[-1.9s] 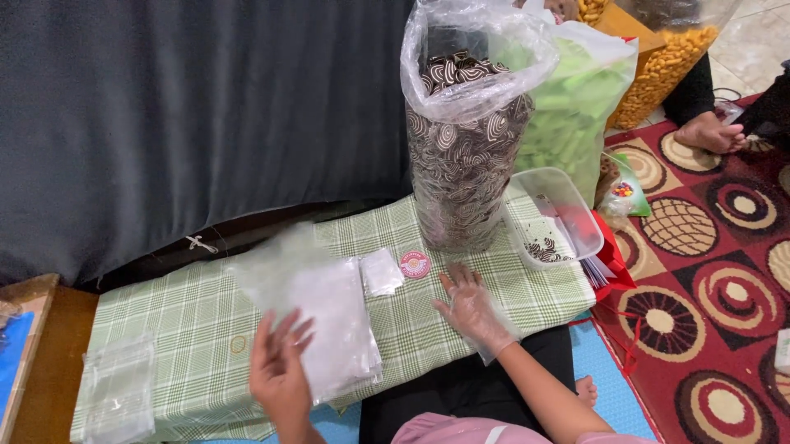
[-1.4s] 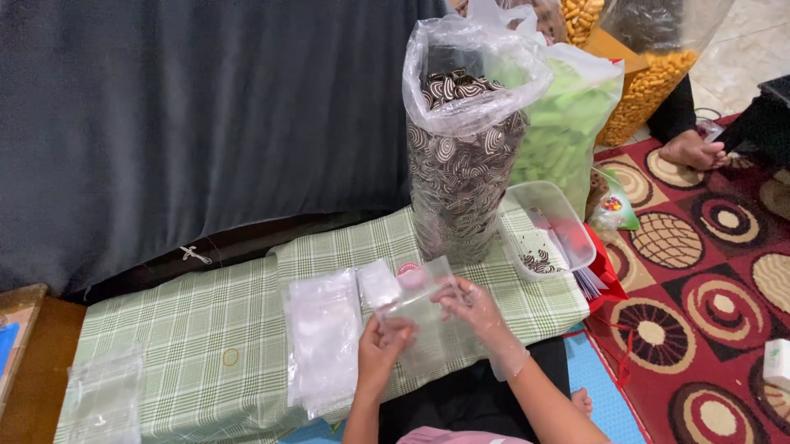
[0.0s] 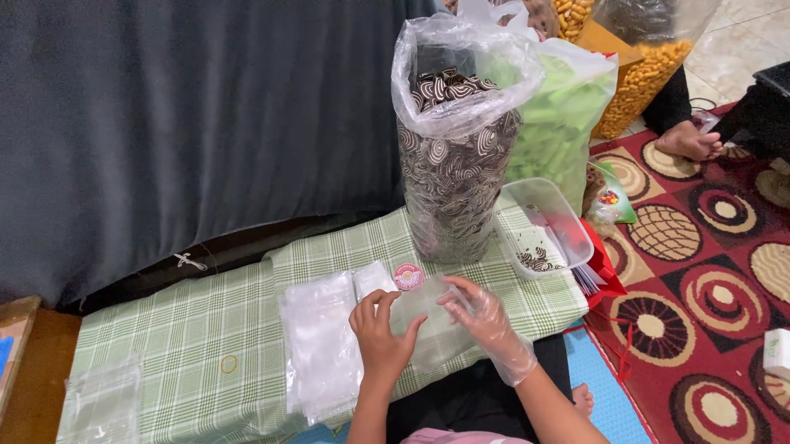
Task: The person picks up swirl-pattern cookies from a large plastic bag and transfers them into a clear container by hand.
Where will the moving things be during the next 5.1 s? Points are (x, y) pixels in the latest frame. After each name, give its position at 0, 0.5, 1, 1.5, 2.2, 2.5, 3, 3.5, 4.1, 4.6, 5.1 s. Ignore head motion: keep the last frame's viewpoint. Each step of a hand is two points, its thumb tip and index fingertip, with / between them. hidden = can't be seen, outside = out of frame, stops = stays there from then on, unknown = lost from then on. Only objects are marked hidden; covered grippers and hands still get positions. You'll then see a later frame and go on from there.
small clear plastic bag: (428, 323) (428, 324) (428, 324) (429, 325) (431, 321) (435, 310) (364, 325) (328, 335) (329, 343) stops
left hand: (424, 316)/(400, 296) (420, 314)/(408, 292) (416, 316)/(402, 304) (407, 312)/(404, 313) (395, 318)/(378, 299) (412, 340)/(382, 310) (336, 342)/(332, 320) (304, 353)/(295, 332) (398, 304)/(382, 279) (472, 264)/(410, 237) (474, 260)/(417, 234)
right hand: (444, 306)/(441, 279) (445, 304)/(442, 279) (445, 306)/(441, 283) (444, 308)/(440, 284) (450, 303)/(449, 276) (458, 289)/(460, 263) (451, 294)/(447, 268) (456, 299)/(449, 281) (499, 162)/(496, 150) (423, 97)/(455, 77) (457, 139)/(421, 81)

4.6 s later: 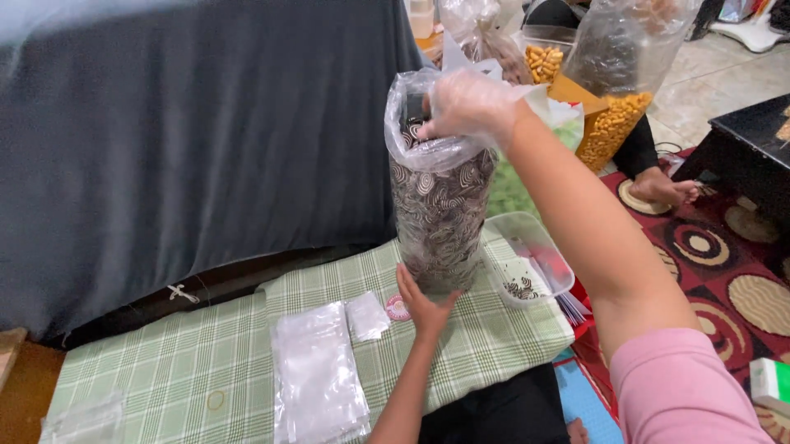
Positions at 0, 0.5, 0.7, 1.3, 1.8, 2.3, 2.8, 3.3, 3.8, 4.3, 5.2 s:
handful of swirl cookies: hidden (421, 139) (422, 144) (428, 129) (436, 111) (436, 111) (442, 100) (557, 89) (513, 250) (517, 269) (517, 269)
right hand: (411, 135)/(439, 118) (442, 171)/(409, 122) (452, 174)/(405, 132) (445, 135)/(421, 124) (443, 116)/(419, 82) (448, 115)/(423, 82) (452, 104)/(426, 72) (554, 97)/(603, 76) (508, 261)/(497, 235) (519, 265)/(511, 255) (412, 153)/(409, 97)

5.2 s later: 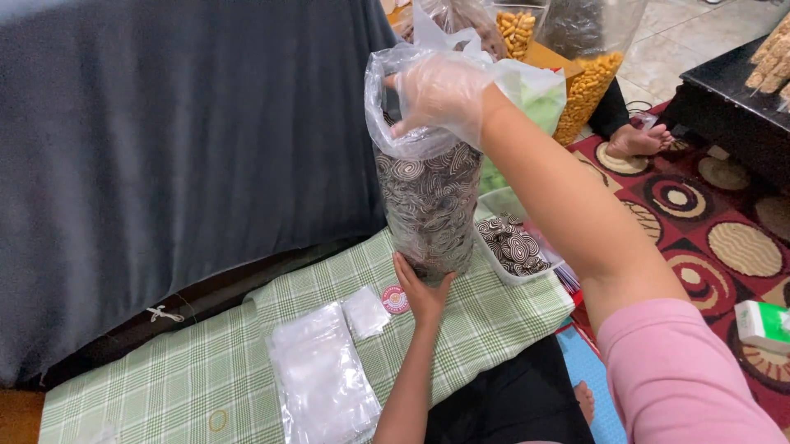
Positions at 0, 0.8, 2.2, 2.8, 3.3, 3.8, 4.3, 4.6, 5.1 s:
handful of swirl cookies: hidden hidden (424, 97) (422, 67) (560, 107) (511, 236) stops
right hand: (392, 135)/(382, 74) (423, 193)/(399, 165) (426, 99)/(398, 84) (413, 62)/(395, 41) (552, 125)/(529, 97) (507, 237)/(499, 215) (529, 217)/(501, 199) (529, 101)/(502, 103) (383, 162)/(391, 112)

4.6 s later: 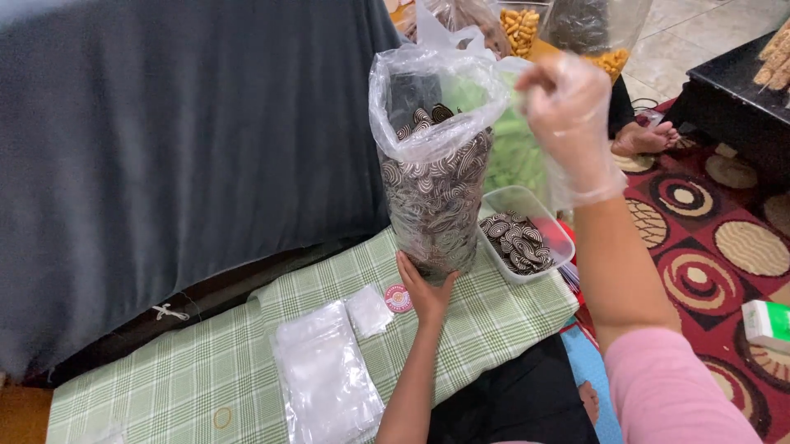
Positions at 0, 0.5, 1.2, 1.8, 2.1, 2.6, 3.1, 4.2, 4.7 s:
handful of swirl cookies: hidden hidden hidden hidden hidden hidden (411, 118) (440, 84) (455, 50)
right hand: (538, 97)/(511, 100) (391, 159)/(398, 109) (402, 141)/(427, 126) (417, 156)/(421, 173) (430, 164)/(423, 174) (429, 156)/(418, 166) (438, 119)/(403, 114) (465, 81)/(433, 63) (482, 57)/(454, 26)

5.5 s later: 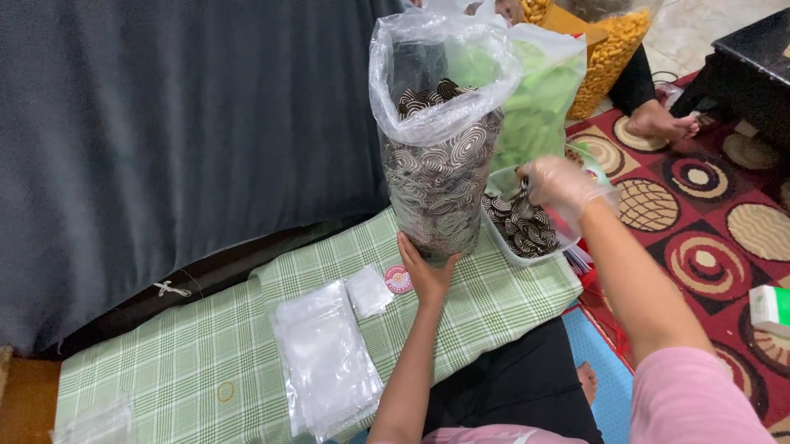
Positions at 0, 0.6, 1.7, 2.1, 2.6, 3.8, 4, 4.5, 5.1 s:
handful of swirl cookies: hidden hidden hidden hidden hidden hidden hidden (413, 100) (424, 84)
right hand: (534, 206)/(519, 186) (532, 202)/(510, 179) (418, 109)/(438, 89) (433, 115)/(426, 110) (406, 121)/(426, 107) (437, 132)/(428, 124) (442, 131)/(433, 124) (444, 97)/(412, 99) (438, 78)/(412, 88)

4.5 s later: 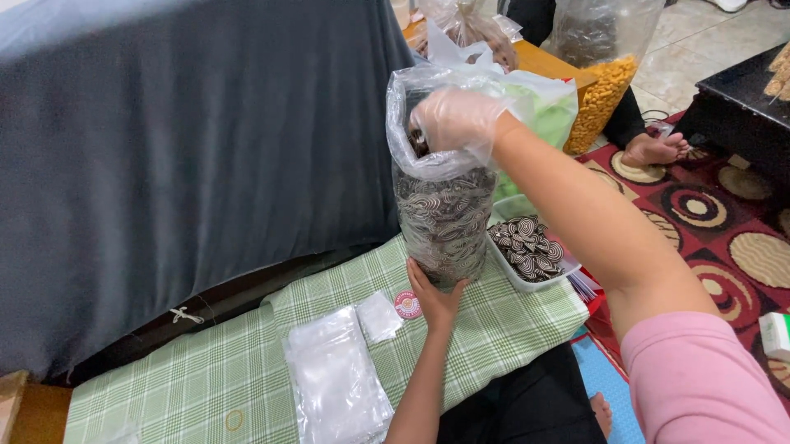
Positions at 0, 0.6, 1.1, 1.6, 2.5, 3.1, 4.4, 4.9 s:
handful of swirl cookies: (421, 138) (432, 124) (437, 114) (459, 89) (512, 243) (523, 247) stops
right hand: (449, 136)/(420, 137) (444, 119)/(421, 127) (443, 112)/(422, 116) (462, 96)/(436, 90) (518, 263)/(511, 242) (541, 205)/(524, 190) (429, 194)/(430, 164) (416, 160)/(424, 151)

